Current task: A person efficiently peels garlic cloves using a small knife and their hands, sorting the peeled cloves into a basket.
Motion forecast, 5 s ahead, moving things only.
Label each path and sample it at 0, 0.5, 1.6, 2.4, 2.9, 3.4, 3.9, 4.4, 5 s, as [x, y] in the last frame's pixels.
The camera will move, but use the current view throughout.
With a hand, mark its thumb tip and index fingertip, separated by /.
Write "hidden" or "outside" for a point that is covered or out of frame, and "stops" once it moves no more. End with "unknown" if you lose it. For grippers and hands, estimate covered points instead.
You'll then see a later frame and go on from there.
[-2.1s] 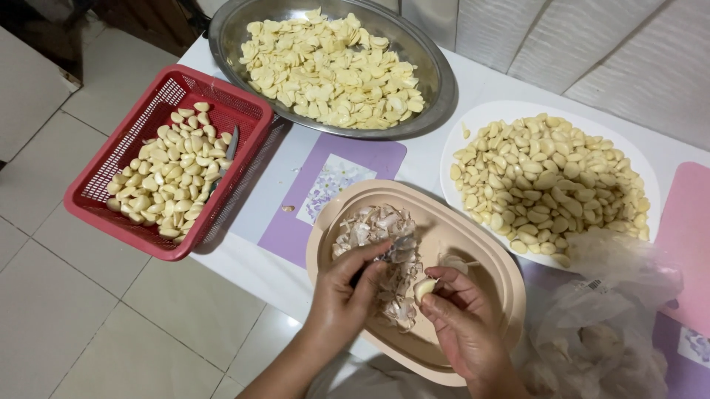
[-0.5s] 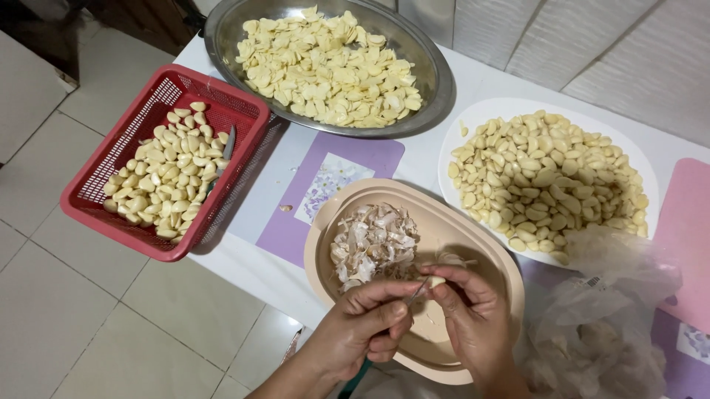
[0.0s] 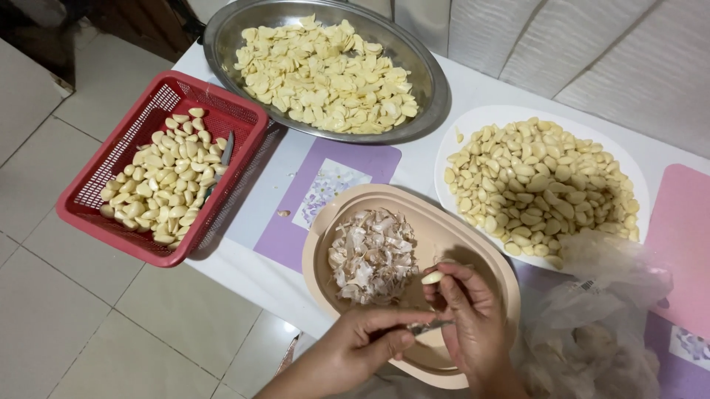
small knife with green handle: [413, 329] [386, 281] hidden [404, 295] [407, 297] [411, 296] [397, 288] [398, 294] [402, 287]
garlic clove: [433, 277] [451, 267] hidden hidden hidden hidden hidden hidden hidden
garlic clove: hidden hidden [412, 297] [422, 289] [422, 295] [423, 296] [420, 282] [422, 274] [427, 277]
left hand: [407, 341]/[430, 321] [408, 293]/[407, 260] [195, 193]/[185, 173] [400, 309]/[423, 273] [396, 311]/[421, 282] [392, 311]/[420, 279] [398, 299]/[413, 280] [398, 292]/[412, 275] [397, 305]/[411, 268]
right hand: [447, 286]/[441, 267] [464, 277]/[457, 261] [410, 307]/[400, 295] [436, 277]/[425, 259] [436, 277]/[428, 259] [432, 280]/[434, 248] [429, 279]/[426, 254] [422, 291]/[420, 260] [427, 290]/[424, 262]

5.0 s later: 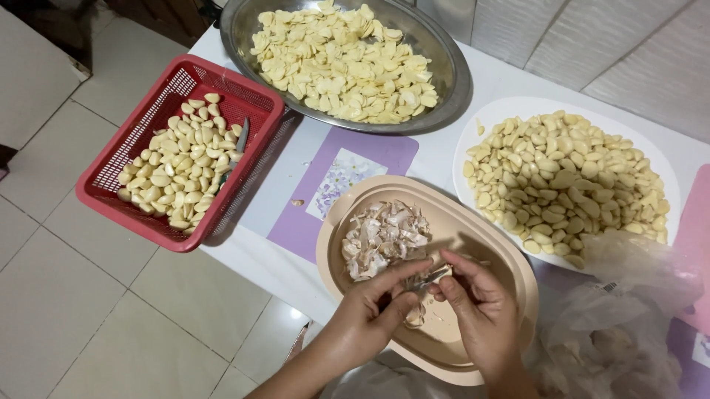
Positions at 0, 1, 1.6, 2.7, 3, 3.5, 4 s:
left hand: [414, 301]/[428, 263] [414, 298]/[438, 270] [417, 307]/[438, 269] [417, 293]/[434, 268] [411, 288]/[428, 262] [410, 298]/[421, 268] [421, 305]/[437, 275]
right hand: [444, 286]/[441, 257] [455, 286]/[446, 263] [445, 287]/[444, 266] [443, 287]/[448, 265] [444, 292]/[452, 270] [453, 293]/[459, 271] [446, 296]/[453, 274]

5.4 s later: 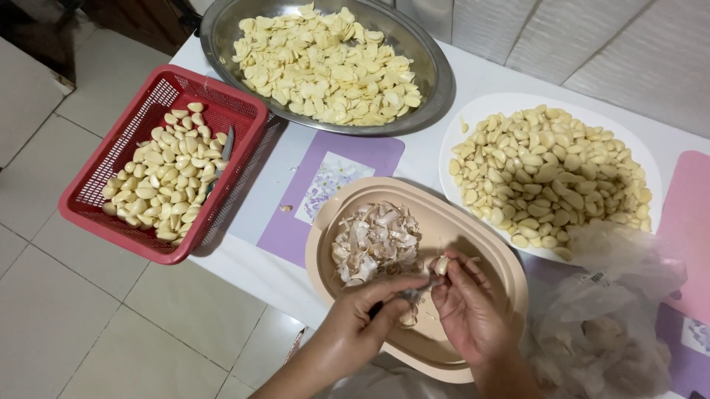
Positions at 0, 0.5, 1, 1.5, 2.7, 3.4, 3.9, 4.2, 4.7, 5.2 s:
small knife with green handle: [406, 293] [418, 286] [420, 287] [425, 280] [418, 293] [425, 284] [395, 268] [389, 269] [387, 281] [276, 224]
garlic clove: [440, 265] [437, 272] [435, 275] [434, 274] [431, 279] [433, 282] [431, 283] [429, 278] [396, 295] hidden
left hand: [405, 310]/[425, 284] [405, 302]/[428, 270] [405, 302]/[429, 268] [390, 306]/[425, 272] [401, 308]/[432, 271] [397, 307]/[429, 274] [386, 281]/[402, 250] [387, 282]/[403, 253] [398, 307]/[400, 265] [295, 231]/[294, 211]
right hand: [455, 271]/[449, 251] [447, 278]/[442, 258] [449, 278]/[444, 260] [444, 281]/[440, 264] [442, 289]/[435, 268] [439, 293]/[430, 260] [444, 294]/[434, 268] [441, 286]/[431, 264] [409, 308]/[404, 294] [481, 270]/[485, 254]

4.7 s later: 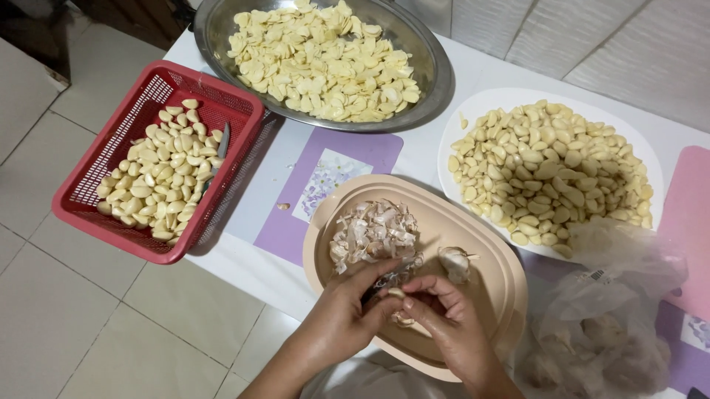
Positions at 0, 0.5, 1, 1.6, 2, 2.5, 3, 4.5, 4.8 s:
small knife with green handle: [386, 279] [274, 223] [112, 156] [255, 188] [248, 221] [355, 240] [342, 254] [343, 267] [350, 265]
partial garlic bulb with white skin: [454, 263] [454, 263] [454, 263] [454, 263] [377, 226] [404, 235] [376, 227] [381, 245] [372, 240]
beige oval tray with garlic skins: [415, 277] [406, 271] [386, 260] [355, 251] [361, 258] stops
left hand: [398, 306]/[399, 263] [293, 230]/[292, 210] [148, 162]/[127, 145] [253, 201]/[257, 198] [249, 219]/[253, 214] [339, 275]/[359, 228] [332, 277]/[349, 235] [336, 273]/[364, 241] [344, 268]/[366, 238]
right hand: [409, 306]/[404, 291] [482, 267]/[486, 251] [448, 254]/[451, 236] [403, 228]/[404, 212] [390, 232]/[386, 212] [395, 250]/[385, 217] [381, 216]/[378, 212] [390, 242]/[378, 234] [377, 251]/[369, 222]

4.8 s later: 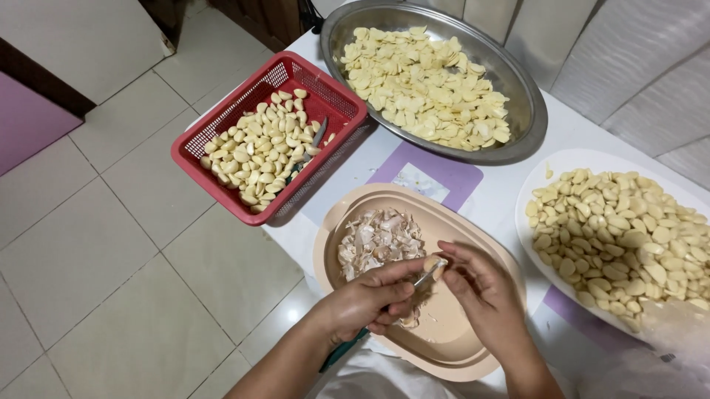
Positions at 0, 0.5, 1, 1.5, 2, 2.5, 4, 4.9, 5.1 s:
small knife with green handle: [415, 284] [406, 276] [421, 276] [436, 286] [431, 283] [427, 276] [399, 250] [423, 283] [424, 280]
partial garlic bulb with white skin: [436, 267] [440, 272] [476, 313] hidden hidden hidden hidden hidden hidden
garlic clove: hidden hidden [467, 275] [453, 276] [448, 275] [444, 268] [446, 267] [439, 277] [442, 274]
left hand: [411, 285]/[434, 263] [430, 288]/[433, 271] [438, 289]/[433, 290] [440, 297]/[450, 261] [434, 296]/[448, 264] [428, 283]/[445, 259] [399, 261]/[405, 242] [427, 295]/[441, 268] [426, 292]/[442, 268]
right hand: [442, 278]/[439, 249] [441, 289]/[446, 266] [462, 291]/[467, 268] [450, 288]/[458, 265] [446, 287]/[453, 264] [441, 274]/[450, 263] [439, 277]/[452, 261] [439, 285]/[441, 267] [439, 284]/[440, 268]

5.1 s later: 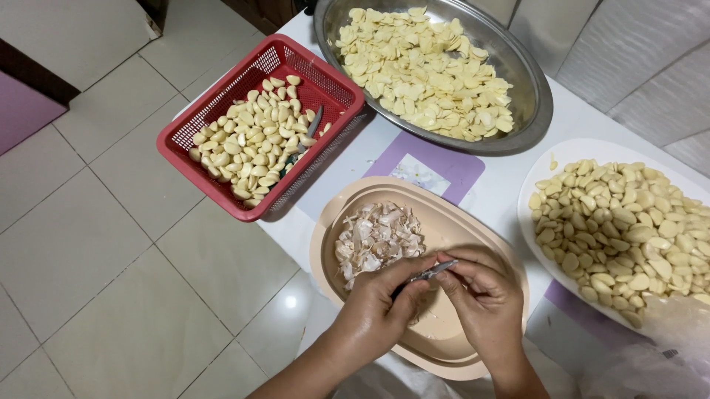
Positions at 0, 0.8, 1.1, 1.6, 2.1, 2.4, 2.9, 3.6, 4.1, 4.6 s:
small knife with green handle: [420, 276] [419, 274] [405, 264] [426, 282] [425, 280] [419, 276] [424, 281] [420, 281] [402, 268] [418, 279]
garlic clove: [439, 268] [443, 267] [456, 263] [446, 271] [448, 268] [457, 268] [445, 269] [443, 266] [451, 260] [446, 264]
left hand: [423, 288]/[439, 263] [419, 280]/[431, 263] [407, 274]/[414, 251] [427, 300]/[440, 266] [428, 292]/[444, 266] [421, 279]/[434, 255] [424, 302]/[442, 266] [417, 284]/[437, 262] [399, 271]/[413, 246] [419, 297]/[436, 258]
right hand: [436, 278]/[438, 262] [437, 277]/[445, 262] [455, 274]/[457, 256] [439, 282]/[439, 256] [443, 285]/[445, 258] [453, 280]/[455, 257] [438, 284]/[439, 251] [437, 275]/[437, 249] [456, 270]/[450, 246] [451, 276]/[453, 256]

